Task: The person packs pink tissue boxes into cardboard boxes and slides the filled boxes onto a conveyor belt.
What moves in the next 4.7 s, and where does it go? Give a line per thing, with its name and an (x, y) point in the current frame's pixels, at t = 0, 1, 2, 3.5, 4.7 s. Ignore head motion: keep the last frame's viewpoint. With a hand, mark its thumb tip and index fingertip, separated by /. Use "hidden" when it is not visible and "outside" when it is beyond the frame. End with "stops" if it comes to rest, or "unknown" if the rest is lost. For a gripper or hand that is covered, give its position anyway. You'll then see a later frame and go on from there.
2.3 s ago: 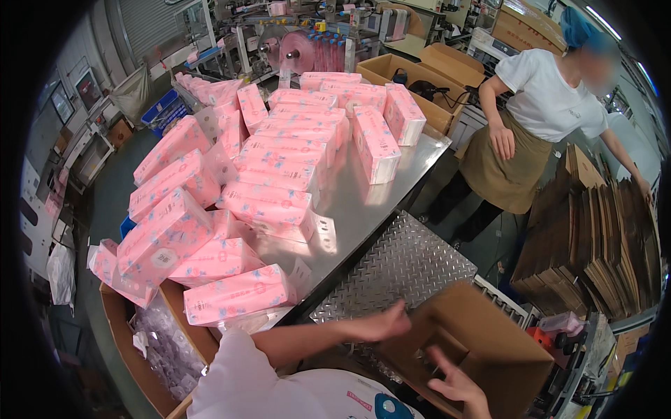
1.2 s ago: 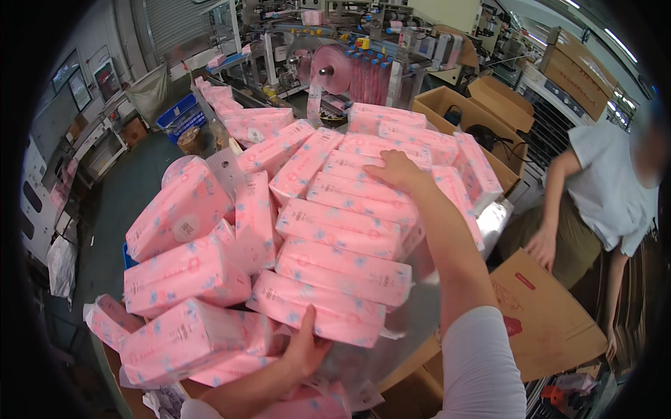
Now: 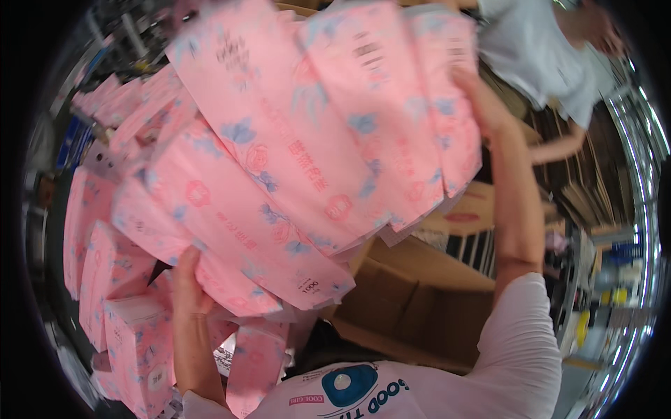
row of pink tissue packs: (309, 157) (402, 308) (398, 314) (406, 315) (398, 313)
clear plastic handle tab: hidden hidden hidden (336, 389) (414, 359)
left hand: (188, 244)/(206, 232) (383, 301)/(387, 272) (245, 401)/(250, 404) (336, 403)/(331, 403) (406, 372)/(405, 369)
right hand: (443, 70)/(427, 77) (417, 300)/(432, 287) (371, 309)/(372, 306) (380, 347)/(374, 341) (362, 302)/(375, 290)

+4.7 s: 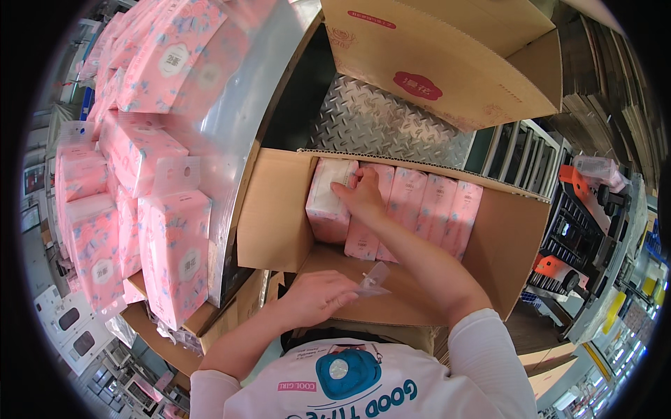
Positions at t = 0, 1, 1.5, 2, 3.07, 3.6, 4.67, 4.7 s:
clear plastic handle tab: (372, 281) (375, 209) hidden hidden hidden hidden hidden hidden
pink tissue pack: (175, 257) (175, 257) (175, 257) (175, 257) (410, 204) (409, 212) (322, 189) (322, 189)
pink tissue pack: (147, 152) (147, 152) (147, 152) (147, 152) (341, 189) (364, 197) (285, 182) (285, 182)
pink tissue pack: (173, 58) (173, 58) (173, 58) (173, 58) (173, 58) (173, 58) (273, 64) (278, 49)
pair of pink tissue packs: hidden hidden (149, 40) (149, 40) (149, 40) (149, 40) (180, 25) (186, 21)
left hand: (352, 299)/(356, 292) (369, 211)/(373, 218) (371, 235)/(355, 205) (157, 332)/(135, 326) (351, 217)/(311, 159) (371, 223)/(353, 180) (179, 39)/(144, 45) (181, 36)/(147, 45)
right hand: (333, 187)/(357, 174) (399, 215)/(398, 191) (370, 183)/(372, 162) (165, 234)/(141, 203) (407, 242)/(442, 209) (409, 203)/(435, 183) (244, 34)/(263, 2) (250, 20)/outside

